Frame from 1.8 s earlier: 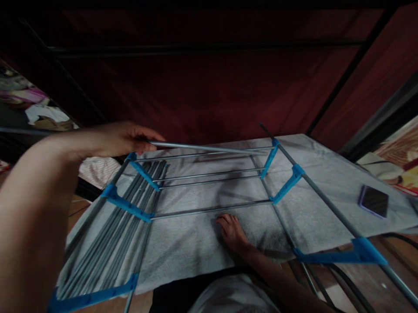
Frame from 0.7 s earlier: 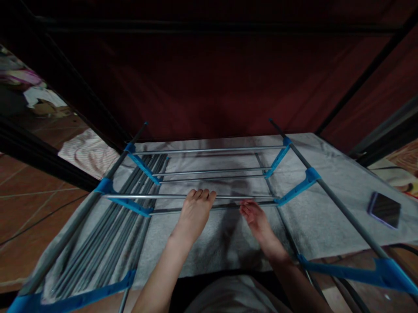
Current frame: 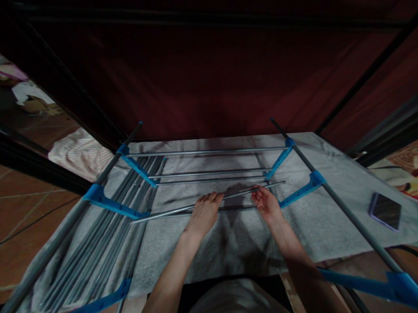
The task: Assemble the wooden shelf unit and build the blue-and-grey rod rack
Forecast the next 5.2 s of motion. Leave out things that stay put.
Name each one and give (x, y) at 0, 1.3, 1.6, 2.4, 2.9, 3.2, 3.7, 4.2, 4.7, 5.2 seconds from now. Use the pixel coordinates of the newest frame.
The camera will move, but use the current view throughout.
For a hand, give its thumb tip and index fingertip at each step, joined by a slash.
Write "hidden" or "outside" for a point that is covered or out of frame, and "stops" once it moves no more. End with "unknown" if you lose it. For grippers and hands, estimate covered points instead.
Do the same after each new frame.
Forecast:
grey metal rod: (210, 202) (202, 177) (204, 177) (201, 173) (199, 166) (199, 165) (200, 165) (200, 164) (206, 166) (209, 165)
left hand: (216, 204)/(224, 198) (216, 176)/(215, 175) (216, 175)/(216, 174) (217, 169)/(215, 168) (217, 165)/(216, 164) (217, 164)/(216, 163) (217, 163)/(216, 164) (217, 164)/(216, 165) (197, 169)/(202, 165) (191, 170)/(192, 164)
right hand: (258, 188)/(258, 188) (258, 164)/(258, 163) (259, 162)/(259, 162) (277, 170)/(284, 163) (278, 168)/(282, 156) (277, 168)/(283, 156) (277, 168)/(283, 157) (277, 169)/(282, 157) (262, 179)/(264, 164) (227, 169)/(222, 163)

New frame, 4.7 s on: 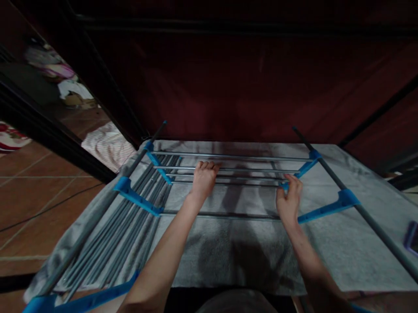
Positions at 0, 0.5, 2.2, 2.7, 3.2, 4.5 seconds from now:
left hand: (215, 171)/(219, 168) (208, 172)/(210, 165) unknown
right hand: (281, 189)/(284, 174) (244, 175)/(239, 168) (199, 170)/(191, 166) (161, 165)/(158, 162) (161, 163)/(157, 163) (165, 168)/(163, 168)

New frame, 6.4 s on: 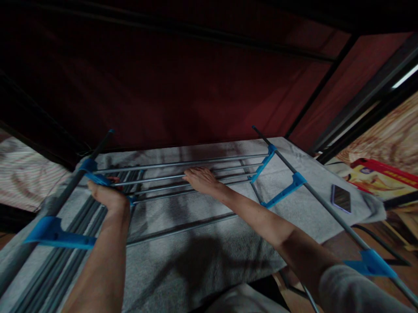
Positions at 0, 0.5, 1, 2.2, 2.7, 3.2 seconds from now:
left hand: (86, 184)/(106, 181) (163, 196)/(162, 189) (217, 168)/(217, 159) (217, 162)/(214, 159) stops
right hand: (184, 179)/(187, 178) (195, 204)/(196, 210) (274, 140)/(267, 145) (266, 146)/(262, 147) stops

